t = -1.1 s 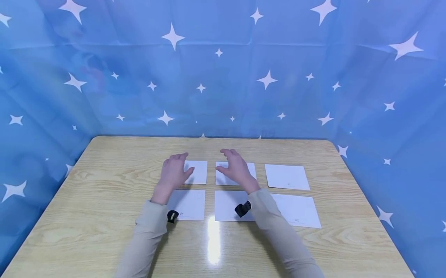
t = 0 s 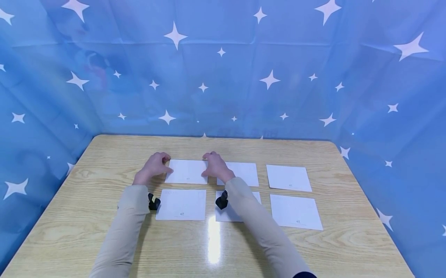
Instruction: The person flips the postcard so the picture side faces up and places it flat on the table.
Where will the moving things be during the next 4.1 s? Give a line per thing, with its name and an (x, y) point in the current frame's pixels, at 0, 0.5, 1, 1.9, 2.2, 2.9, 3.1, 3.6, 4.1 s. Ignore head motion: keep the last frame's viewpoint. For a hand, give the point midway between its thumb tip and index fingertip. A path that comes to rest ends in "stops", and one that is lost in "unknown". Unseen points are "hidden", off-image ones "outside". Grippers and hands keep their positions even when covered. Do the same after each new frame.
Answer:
red postcard with four large characters and white back: (187, 171) (187, 171) (186, 170) (184, 166) (184, 164) stops

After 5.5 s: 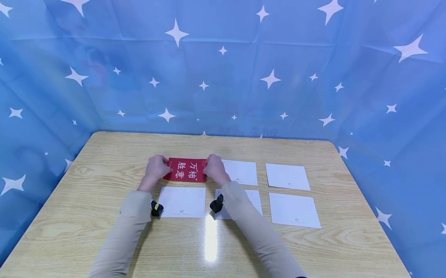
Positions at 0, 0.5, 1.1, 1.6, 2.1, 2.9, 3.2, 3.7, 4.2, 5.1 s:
left hand: (174, 166) (173, 169) (193, 159) (216, 158) (227, 162) (229, 168) (229, 167) (229, 166) (229, 164) (225, 160)
right hand: (210, 169) (210, 167) (232, 159) (250, 160) (254, 165) (253, 169) (253, 170) (255, 169) (260, 168) (262, 163)

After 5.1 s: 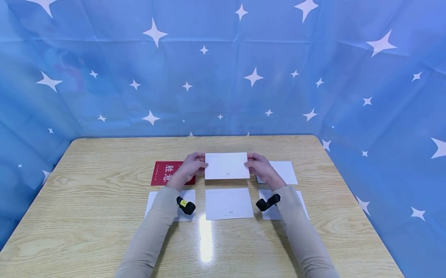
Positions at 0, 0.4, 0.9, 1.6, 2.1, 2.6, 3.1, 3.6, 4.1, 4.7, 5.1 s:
left hand: (213, 160) (213, 160) (214, 159) (214, 160) (213, 160) (213, 160) (213, 158) (213, 160) (214, 163) (216, 166) (216, 170)

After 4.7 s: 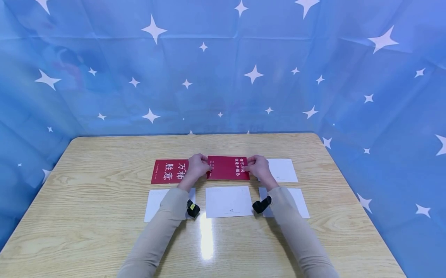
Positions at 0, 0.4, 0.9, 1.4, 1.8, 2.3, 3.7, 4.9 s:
blue postcard with white back: (276, 170) (276, 170) (276, 170) (276, 170) (276, 170) (276, 170) (281, 169) (286, 161)
left hand: (216, 164) (216, 168) (217, 168) (227, 160) (247, 157) (259, 164) (266, 163) (269, 158)
right hand: (251, 164) (250, 166) (250, 167) (262, 159) (282, 159) (293, 165) (300, 168) (309, 161)

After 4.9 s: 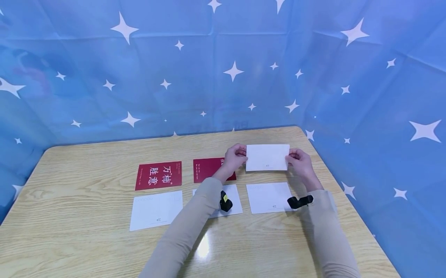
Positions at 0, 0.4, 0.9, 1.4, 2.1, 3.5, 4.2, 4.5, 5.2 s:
blue postcard with white back: (268, 158) (268, 157) (267, 156) (268, 156) (266, 158) (264, 166) stops
left hand: (254, 154) (254, 155) (254, 156) (254, 155) (252, 155) (253, 166) (255, 169) (246, 162) (210, 160)
right hand: (293, 155) (293, 156) (294, 156) (295, 157) (292, 158) (287, 165) (286, 166) (285, 161) (251, 159)

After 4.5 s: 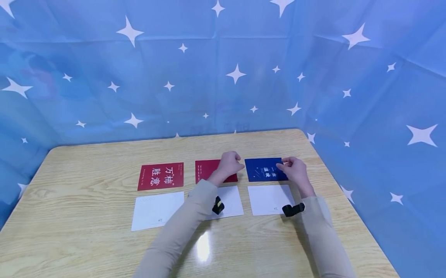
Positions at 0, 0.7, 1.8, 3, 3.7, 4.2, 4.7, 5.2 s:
pale postcard with white back: (159, 211) (159, 211) (159, 211) (158, 209) (158, 209) (156, 207) (154, 200) (153, 199)
left hand: (248, 163) (211, 161) (159, 181) (142, 204) (141, 203) (137, 203) (134, 200) (133, 201)
right hand: (286, 163) (253, 161) (203, 175) (183, 197) (182, 199) (183, 198) (184, 196) (184, 194)

